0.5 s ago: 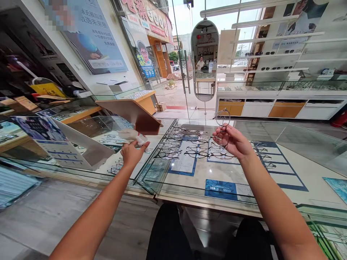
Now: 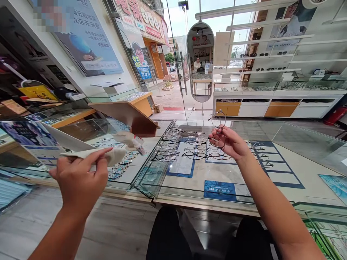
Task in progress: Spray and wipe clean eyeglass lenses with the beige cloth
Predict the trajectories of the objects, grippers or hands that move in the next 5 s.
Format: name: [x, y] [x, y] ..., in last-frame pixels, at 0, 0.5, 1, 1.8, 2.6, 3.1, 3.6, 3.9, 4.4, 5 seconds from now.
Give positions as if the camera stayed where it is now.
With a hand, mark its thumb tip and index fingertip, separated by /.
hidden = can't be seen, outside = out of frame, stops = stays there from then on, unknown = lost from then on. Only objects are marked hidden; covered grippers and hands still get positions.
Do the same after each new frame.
round thin-rimmed eyeglasses: [218, 129] [220, 127] [227, 122] [226, 122] [222, 123] [218, 125] [216, 126] [216, 127] [215, 129] [213, 130]
beige cleaning cloth: [106, 155] [202, 132] [207, 129] [211, 138] [211, 138] [211, 138] [211, 141] [211, 143] [212, 142] [207, 143]
left hand: [103, 156]/[109, 147] [198, 130]/[200, 120] [202, 131]/[200, 118] [207, 130]/[201, 122] [207, 127]/[206, 133] [212, 135]/[209, 139] [213, 136]/[210, 135] [217, 137]/[216, 140] [219, 142]/[218, 140] [210, 132]/[212, 140]
right hand: [222, 130]/[220, 131] [224, 129]/[221, 130] [230, 122]/[228, 124] [229, 122]/[228, 124] [223, 124]/[224, 127] [219, 125]/[220, 129] [217, 127]/[219, 131] [216, 128]/[218, 131] [217, 130]/[217, 132] [212, 132]/[214, 135]

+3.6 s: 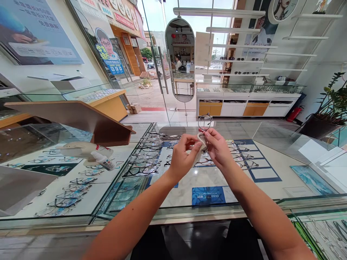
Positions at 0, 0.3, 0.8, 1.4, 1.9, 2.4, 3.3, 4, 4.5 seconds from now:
round thin-rimmed eyeglasses: [204, 131] [203, 132] [203, 135] [201, 136] [204, 133] [200, 135] [202, 133] [205, 130] [194, 139]
beige cleaning cloth: [199, 148] [199, 151] [199, 149] [194, 152] [200, 151] [193, 152] [197, 151] [193, 147] [186, 146]
left hand: [201, 142]/[197, 142] [206, 144]/[204, 145] [208, 150]/[206, 146] [198, 139]/[199, 147] [204, 148]/[207, 149] [196, 138]/[199, 145] [198, 138]/[201, 148] [193, 133]/[199, 140] [182, 126]/[190, 131]
right hand: [205, 132]/[207, 136] [204, 133]/[206, 136] [205, 136]/[205, 137] [201, 139]/[202, 141] [206, 135]/[206, 138] [200, 138]/[199, 140] [203, 133]/[204, 138] [207, 130]/[208, 135] [196, 141]/[199, 145]

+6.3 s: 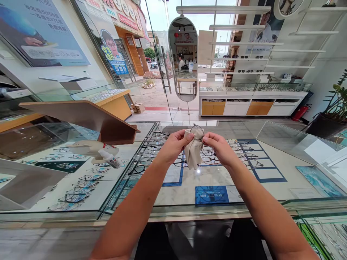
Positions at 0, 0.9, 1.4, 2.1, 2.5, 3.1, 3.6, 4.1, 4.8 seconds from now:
left hand: [197, 133]/[195, 136] [195, 130]/[193, 139] [198, 136]/[198, 130] [201, 136]/[193, 140] [197, 134]/[195, 132] [203, 138]/[199, 138] [204, 138]/[200, 138] [201, 136]/[196, 139] [200, 136]/[197, 138]
right hand: [202, 138]/[204, 143] [198, 142]/[200, 148] [199, 140]/[203, 146] [196, 145]/[198, 150] [195, 143]/[201, 149] [201, 136]/[203, 142] [204, 135]/[204, 142] [206, 134]/[208, 140] [199, 140]/[200, 146]

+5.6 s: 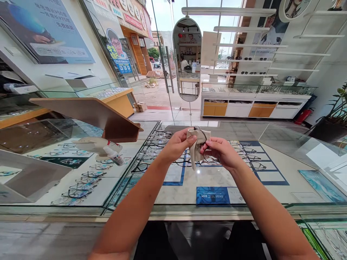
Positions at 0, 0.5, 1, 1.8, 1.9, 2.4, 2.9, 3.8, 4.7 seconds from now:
round thin-rimmed eyeglasses: [203, 143] [204, 143] [202, 142] [202, 143] [201, 143] [201, 142] [210, 131] [210, 128] [214, 131]
left hand: [200, 137]/[200, 139] [202, 136]/[201, 137] [207, 142]/[195, 135] [206, 140]/[196, 134] [205, 139]/[195, 134] [197, 128]/[195, 136] [191, 125]/[192, 130] [190, 126]/[195, 127] [191, 126]/[199, 123]
right hand: [204, 141]/[203, 149] [205, 139]/[204, 147] [205, 139]/[204, 146] [203, 141]/[202, 149] [202, 142]/[201, 149] [202, 142]/[201, 150] [217, 131]/[214, 138] [208, 136]/[208, 141] [214, 131]/[212, 134]

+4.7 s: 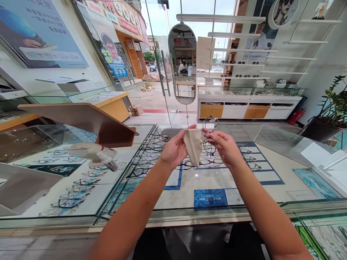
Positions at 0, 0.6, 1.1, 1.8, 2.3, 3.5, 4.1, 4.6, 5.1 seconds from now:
round thin-rimmed eyeglasses: [209, 134] [208, 136] [204, 138] [205, 138] [205, 140] [197, 141] [198, 141] [198, 143] [194, 147]
beige cleaning cloth: [194, 145] [199, 147] [199, 153] [199, 155] [197, 157] [188, 144] [197, 139] [197, 141] [195, 145]
left hand: [186, 129]/[195, 126] [196, 137]/[198, 134] [203, 143]/[199, 144] [203, 144]/[198, 147] [200, 141]/[193, 147] [195, 134]/[186, 133] [195, 135]/[196, 137] [201, 143]/[196, 141] [198, 139]/[192, 144]
right hand: [209, 134]/[207, 137] [205, 137]/[205, 141] [203, 141]/[204, 145] [203, 140]/[203, 144] [204, 140]/[204, 145] [194, 146]/[197, 153] [198, 145]/[198, 150] [199, 145]/[196, 150] [194, 150]/[193, 152]

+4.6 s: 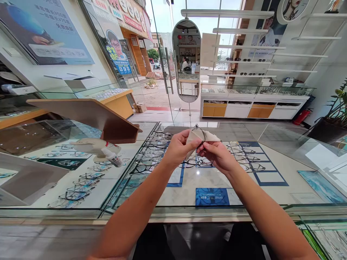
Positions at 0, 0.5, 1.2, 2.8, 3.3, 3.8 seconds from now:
round thin-rimmed eyeglasses: [201, 142] [198, 145] [201, 144] [222, 128] [223, 126] [224, 100]
beige cleaning cloth: [201, 139] [199, 144] [196, 141] [194, 143] [201, 154] [186, 122]
left hand: [205, 141]/[200, 140] [202, 137]/[195, 142] [203, 146]/[197, 139] [191, 127]/[195, 134] [207, 137]/[204, 146] [195, 88]/[178, 112]
right hand: [202, 144]/[199, 148] [198, 148]/[196, 151] [204, 143]/[202, 148] [226, 127]/[222, 133] [228, 126]/[223, 131] [227, 95]/[224, 107]

